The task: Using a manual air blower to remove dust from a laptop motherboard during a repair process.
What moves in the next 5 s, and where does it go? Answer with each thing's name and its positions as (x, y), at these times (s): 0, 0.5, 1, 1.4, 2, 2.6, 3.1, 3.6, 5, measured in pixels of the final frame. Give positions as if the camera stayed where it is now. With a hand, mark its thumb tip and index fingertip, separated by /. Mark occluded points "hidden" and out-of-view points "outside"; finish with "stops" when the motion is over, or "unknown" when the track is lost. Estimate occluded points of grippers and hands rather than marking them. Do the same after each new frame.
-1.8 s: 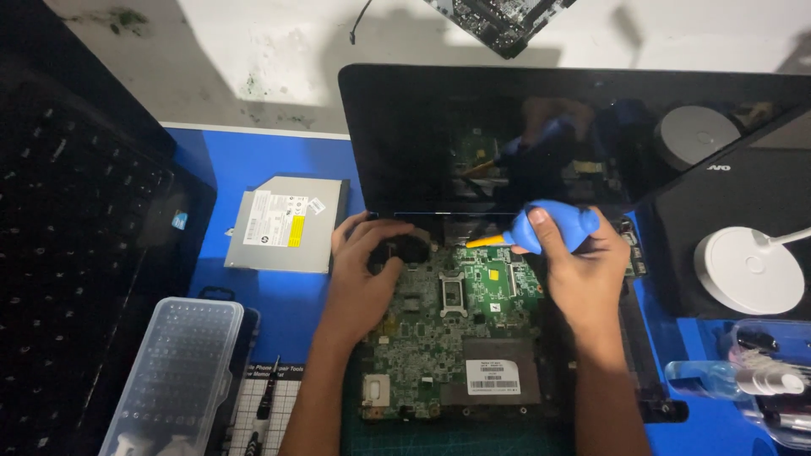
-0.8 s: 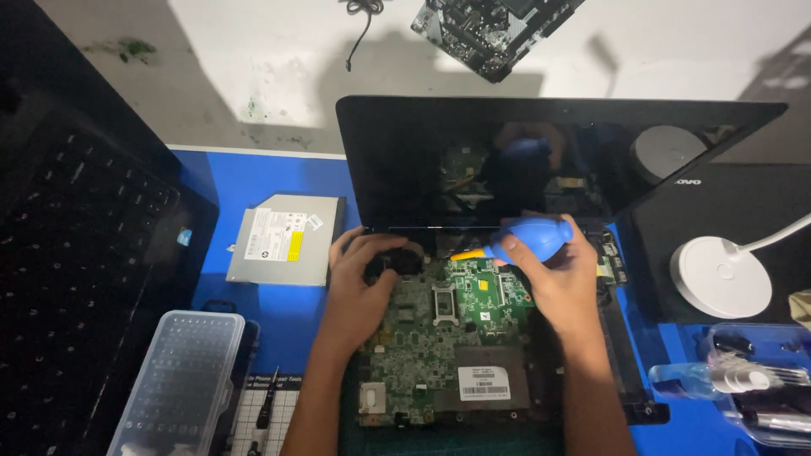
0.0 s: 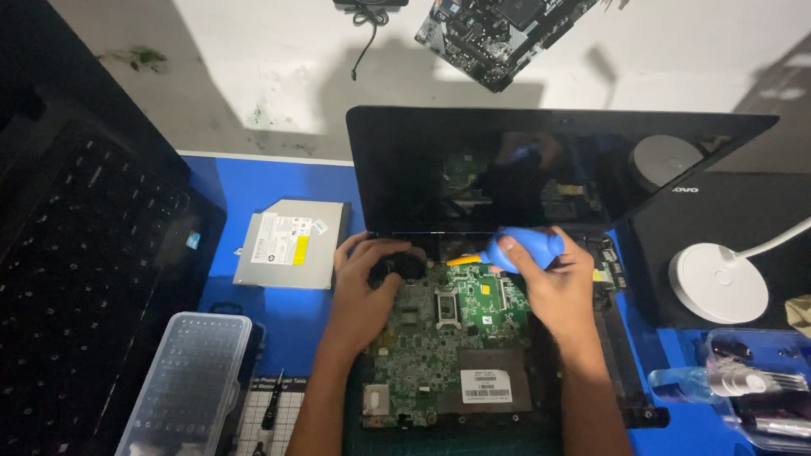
blue rubber air blower with orange nozzle: (518, 250) (513, 248) (509, 243) (482, 253) (478, 258) (486, 253) (492, 246) (483, 250) (495, 258)
right hand: (494, 242)/(507, 247) (492, 248)/(503, 246) (481, 252)/(507, 220) (458, 266)/(472, 242) (453, 262)/(467, 255) (460, 259)/(477, 243) (465, 257)/(489, 232) (450, 261)/(476, 233) (466, 248)/(481, 247)

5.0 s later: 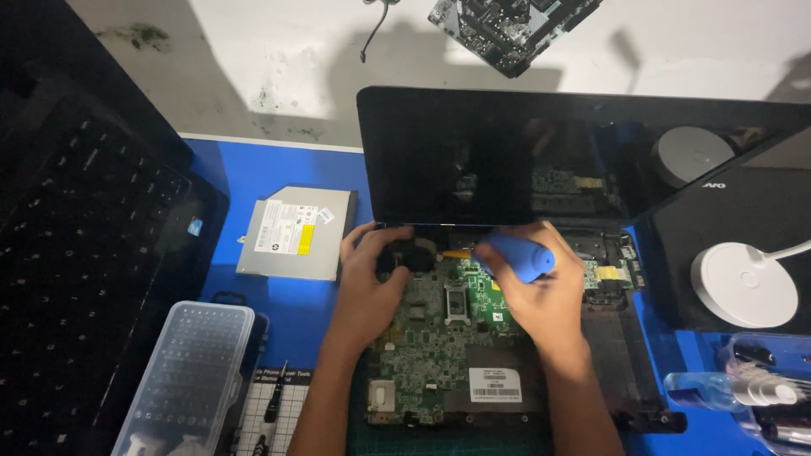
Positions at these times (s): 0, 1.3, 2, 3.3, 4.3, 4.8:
blue rubber air blower with orange nozzle: (511, 255) (469, 256) stops
left hand: (399, 270)/(411, 233) (379, 266)/(403, 230) (377, 263)/(387, 222) (373, 265)/(400, 229) (376, 252)/(401, 231) (386, 261)/(402, 232)
right hand: (479, 243)/(495, 242) (449, 263)/(461, 254) (450, 263)/(459, 251) (468, 243)/(470, 258) (464, 255)/(470, 264) (465, 253)/(471, 261)

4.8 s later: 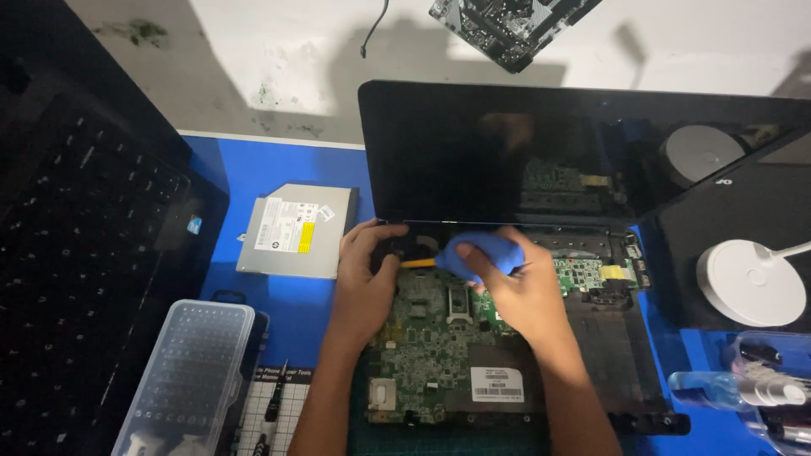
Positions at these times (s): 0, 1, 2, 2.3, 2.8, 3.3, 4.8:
blue rubber air blower with orange nozzle: (475, 255) (477, 254) (484, 255) (486, 255) (496, 250) (505, 248) (531, 238)
left hand: (387, 259)/(404, 230) (388, 262)/(405, 233) (388, 261)/(405, 233) (389, 261)/(404, 233) (402, 272)/(410, 232) stops
right hand: (467, 251)/(474, 259) (463, 250)/(475, 258) (470, 243)/(485, 258) (469, 249)/(482, 251) (479, 254)/(495, 237) (491, 239)/(503, 266) (524, 217)/(530, 252)

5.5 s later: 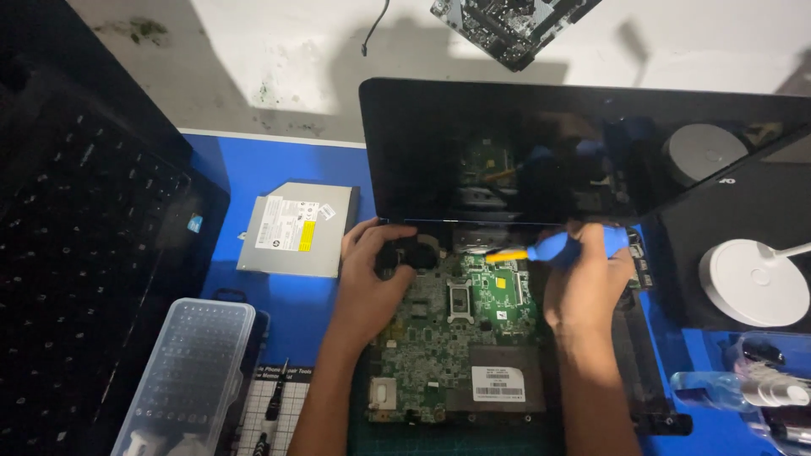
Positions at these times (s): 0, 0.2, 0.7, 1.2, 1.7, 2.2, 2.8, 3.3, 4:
blue rubber air blower with orange nozzle: (566, 246) (569, 245) (572, 247) (580, 248) (580, 249) (603, 251) (640, 257) (633, 256) (623, 253)
right hand: (569, 225)/(582, 229) (574, 229)/(589, 229) (577, 230)/(597, 234) (585, 227)/(607, 230) (583, 225)/(595, 236) (629, 205)/(626, 248) (662, 213)/(662, 237) (658, 220)/(661, 236) (644, 217)/(649, 229)

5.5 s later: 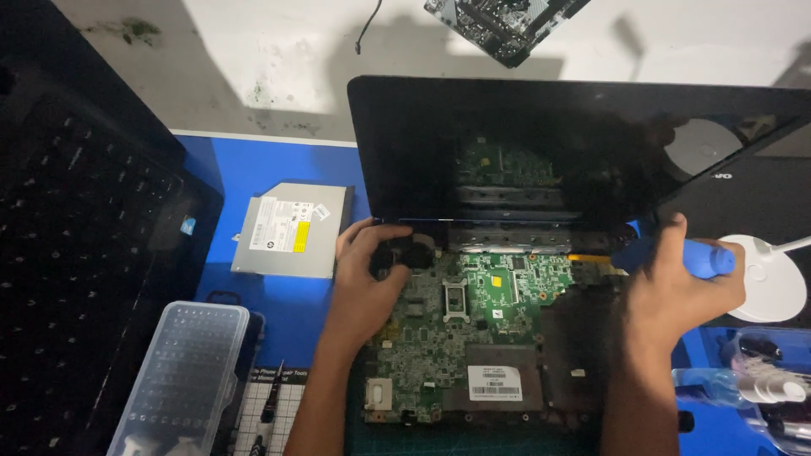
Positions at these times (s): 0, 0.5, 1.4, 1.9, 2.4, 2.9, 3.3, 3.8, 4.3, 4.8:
blue rubber air blower with orange nozzle: (658, 257) (653, 257) (673, 265) (678, 268) (684, 269) (696, 271) (697, 269) (697, 270) (700, 275) (696, 281)
right hand: (684, 214)/(687, 260) (667, 220)/(674, 255) (695, 231)/(713, 266) (704, 238)/(719, 269) (713, 244)/(718, 265) (724, 245)/(729, 261) (728, 236)/(734, 250) (739, 242)/(725, 252) (740, 240)/(744, 263) (720, 253)/(731, 268)

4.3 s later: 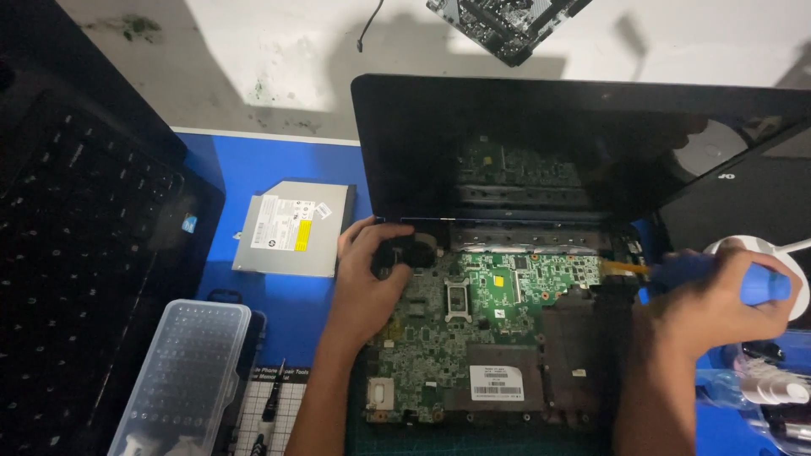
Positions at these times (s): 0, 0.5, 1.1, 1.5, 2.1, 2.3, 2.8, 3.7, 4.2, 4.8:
blue rubber air blower with orange nozzle: (703, 275) (699, 281) (699, 279) (664, 266) (652, 268) (632, 263) (627, 263) (634, 269) (615, 262) (607, 257)
right hand: (744, 240)/(748, 263) (724, 253)/(735, 268) (736, 245)/(738, 263) (676, 240)/(686, 240) (660, 236)/(674, 250) (639, 243)/(647, 242) (632, 240)/(639, 238) (639, 240)/(655, 252) (620, 229)/(631, 248) (617, 215)/(619, 243)

